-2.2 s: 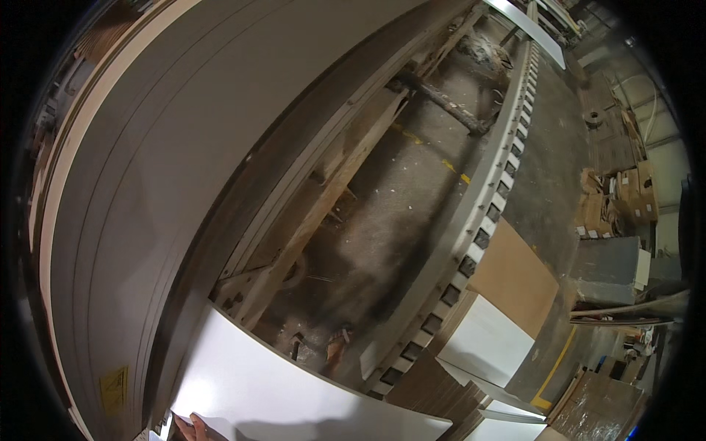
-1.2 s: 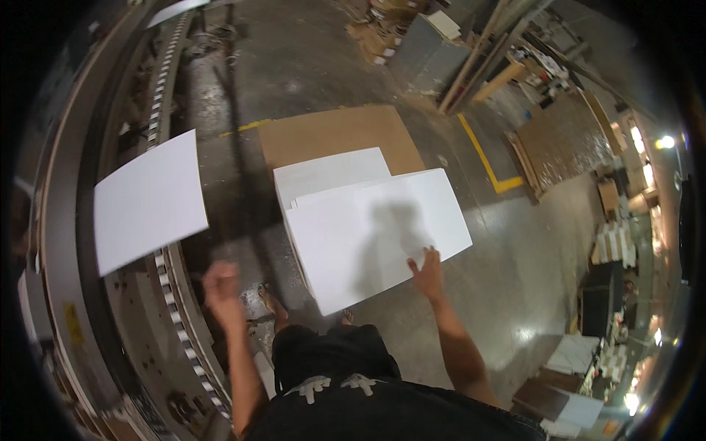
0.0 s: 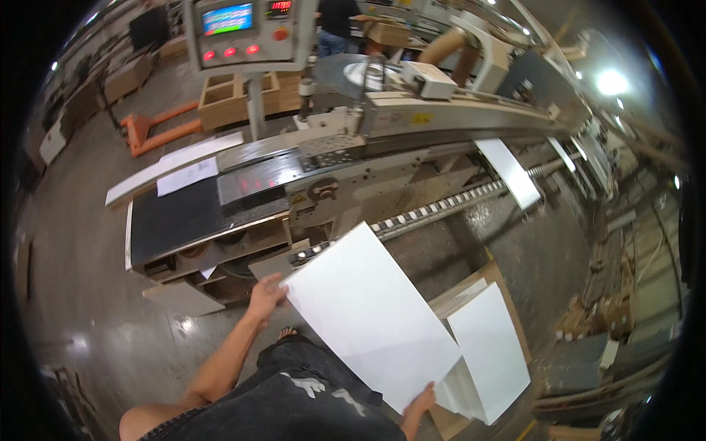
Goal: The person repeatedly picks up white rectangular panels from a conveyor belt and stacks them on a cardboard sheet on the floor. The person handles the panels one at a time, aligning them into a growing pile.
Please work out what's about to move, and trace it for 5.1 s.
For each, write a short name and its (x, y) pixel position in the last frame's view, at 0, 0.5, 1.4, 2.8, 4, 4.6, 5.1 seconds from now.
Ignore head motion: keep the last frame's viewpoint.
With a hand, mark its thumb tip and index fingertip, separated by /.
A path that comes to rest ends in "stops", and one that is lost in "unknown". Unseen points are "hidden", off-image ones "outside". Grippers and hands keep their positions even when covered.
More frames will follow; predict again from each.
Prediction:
white rectangular panel: (372, 314) (331, 256) (340, 255) (509, 175) stops
white rectangular panel: (491, 347) (491, 347) (491, 347) (491, 347) (490, 358) (430, 343) (338, 285)
left hand: (287, 288)/(283, 277) (271, 255)/(267, 252) (300, 237)/(290, 232) (388, 204)/(380, 190) (430, 325)/(427, 312) (347, 308)/(347, 306) (250, 261)/(257, 266)
right hand: (433, 382)/(423, 386) (345, 331)/(355, 331) (353, 309)/(366, 311) (518, 215)/(528, 201) outside (465, 400)/(462, 404) (402, 362)/(395, 365)

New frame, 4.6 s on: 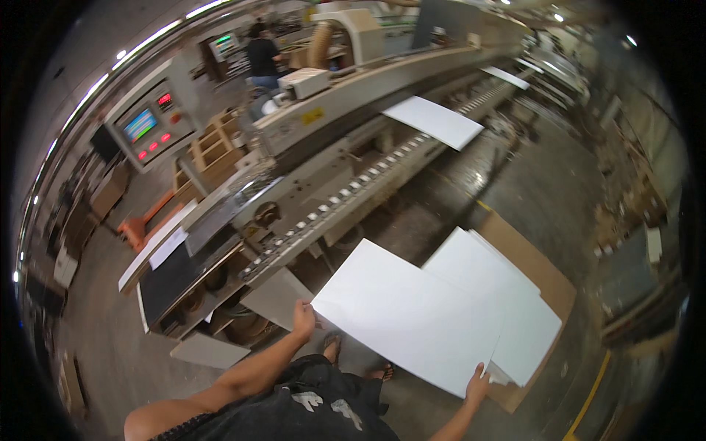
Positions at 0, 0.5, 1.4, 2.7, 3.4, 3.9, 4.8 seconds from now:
white rectangular panel: (403, 314) (290, 285) (251, 260) (323, 208) (372, 184) (425, 119) (425, 119)
white rectangular panel: (502, 298) (502, 298) (502, 298) (502, 298) (502, 298) (491, 306) (442, 314)
left hand: (310, 305)/(311, 303) (222, 291)/(232, 295) (224, 278)/(227, 279) (284, 217)/(286, 226) (322, 188)/(320, 193) (398, 271)/(398, 270) (352, 285)/(355, 290)
right hand: (481, 365)/(483, 371) (378, 342)/(380, 349) (268, 330)/(274, 339) (339, 265)/(350, 277) (371, 318)/(374, 324) (445, 328)/(468, 323) (487, 384)/(488, 393)

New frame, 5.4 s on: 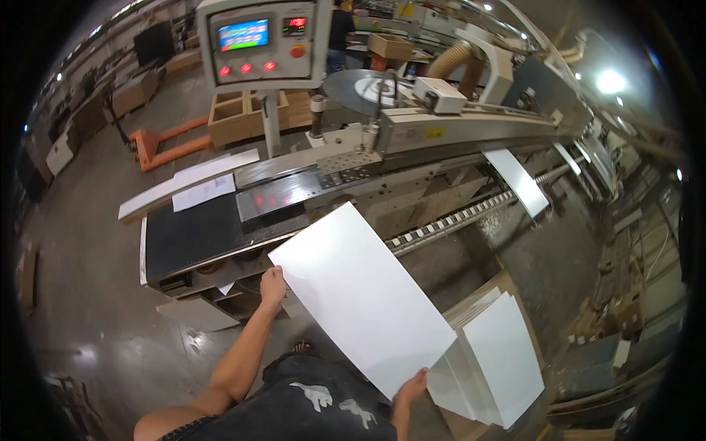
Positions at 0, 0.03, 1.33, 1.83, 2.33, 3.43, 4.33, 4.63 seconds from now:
white rectangular panel: (362, 298) (356, 295) (353, 251) (398, 231) (424, 226) (519, 177) stops
white rectangular panel: (503, 356) (503, 356) (503, 356) (503, 356) (503, 356) (497, 358) (455, 348) (421, 329)
left hand: (280, 267)/(285, 277) (278, 268)/(283, 278) (324, 260)/(314, 261) (355, 238)/(340, 241) (389, 225)/(379, 229) (446, 325)/(442, 323) (387, 326)/(380, 327) (354, 304)/(347, 306)
right hand: (428, 369)/(419, 367) (421, 367)/(414, 366) (378, 314)/(387, 320) (407, 286)/(413, 307) (431, 296)/(423, 306) (417, 420)/(411, 421) (487, 404)/(482, 412) (466, 394)/(456, 397)

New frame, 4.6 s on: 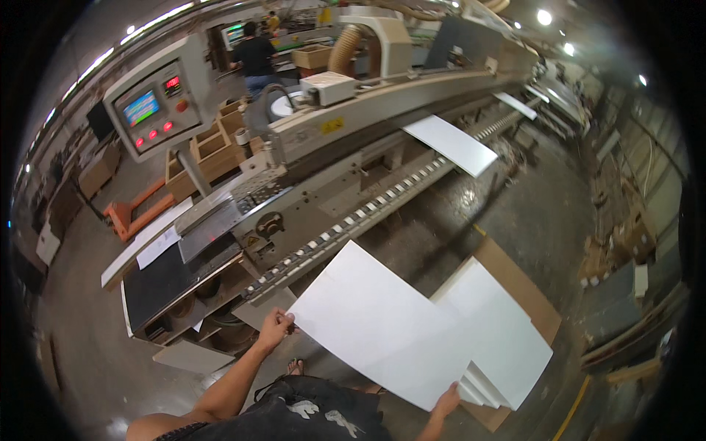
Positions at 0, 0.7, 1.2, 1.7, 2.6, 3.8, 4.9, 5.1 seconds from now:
white rectangular panel: (377, 325) (273, 281) (277, 272) (311, 253) (372, 208) (502, 115) stops
white rectangular panel: (496, 327) (496, 327) (496, 327) (496, 327) (496, 327) (496, 339) (298, 309) (273, 301)
left hand: (291, 315)/(286, 318) (233, 295)/(236, 302) (235, 287)/(237, 295) (266, 260)/(268, 266) (327, 215)/(328, 220) (426, 331)/(421, 327) (223, 302)/(229, 304) (227, 308)/(231, 311)
right hand: (456, 382)/(448, 387) (299, 349)/(307, 347) (291, 340)/(297, 344) (331, 304)/(341, 308) (370, 345)/(368, 356) outside (399, 365)/(394, 369) (360, 360)/(362, 366)

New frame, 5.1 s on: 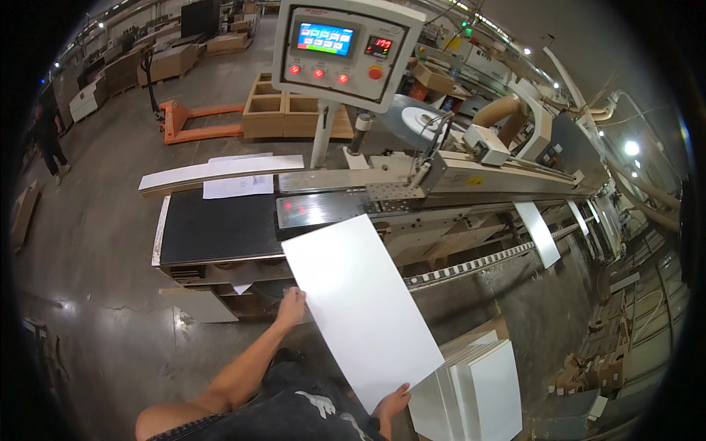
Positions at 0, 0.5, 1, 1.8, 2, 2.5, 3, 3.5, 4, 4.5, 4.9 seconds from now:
white rectangular panel: (361, 309) (353, 275) (387, 271) (454, 261) (467, 262) (561, 228) stops
white rectangular panel: (495, 391) (495, 391) (495, 391) (495, 391) (495, 391) (495, 391) (498, 402) (494, 403) (449, 346) (383, 289) (377, 259)
left hand: (302, 293)/(302, 296) (312, 284)/(311, 280) (346, 278)/(345, 279) (404, 257)/(400, 260) (420, 254)/(415, 256) (474, 327)/(476, 321) (448, 379)/(447, 362) (427, 372)/(425, 366) (371, 305)/(364, 297) (322, 279)/(322, 284) (330, 275)/(329, 277)
right hand: (408, 385)/(401, 390) (364, 354)/(361, 355) (400, 337)/(408, 339) (443, 336)/(442, 342) (425, 363)/(430, 369) (418, 399)/(416, 404) outside outside (448, 408)/(434, 410) (401, 370)/(404, 368) (382, 351)/(383, 350)

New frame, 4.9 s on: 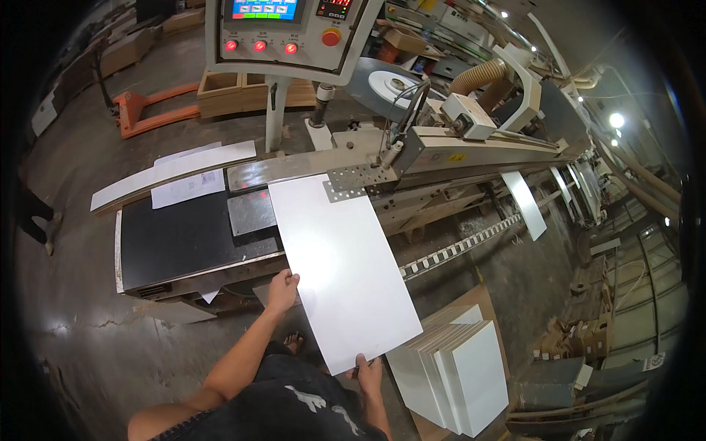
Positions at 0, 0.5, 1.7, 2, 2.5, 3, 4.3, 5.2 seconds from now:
white rectangular panel: (344, 270) (381, 261) (553, 305) stops
white rectangular panel: (479, 376) (479, 376) (479, 379) (481, 380) (468, 378) (410, 342) (367, 262) (456, 257)
left hand: (297, 276)/(297, 278) (335, 263)/(335, 267) (441, 352)/(435, 341) (433, 359)/(431, 347) (418, 362)/(415, 353) (356, 315)/(351, 299) (338, 277)/(334, 278) (423, 296)/(423, 290)
right hand: (361, 354)/(362, 351) (397, 337)/(395, 335) (434, 430)/(430, 429) (432, 434)/(428, 433) (463, 419)/(463, 423) (443, 391)/(429, 390) (397, 330)/(396, 331) (439, 359)/(456, 359)

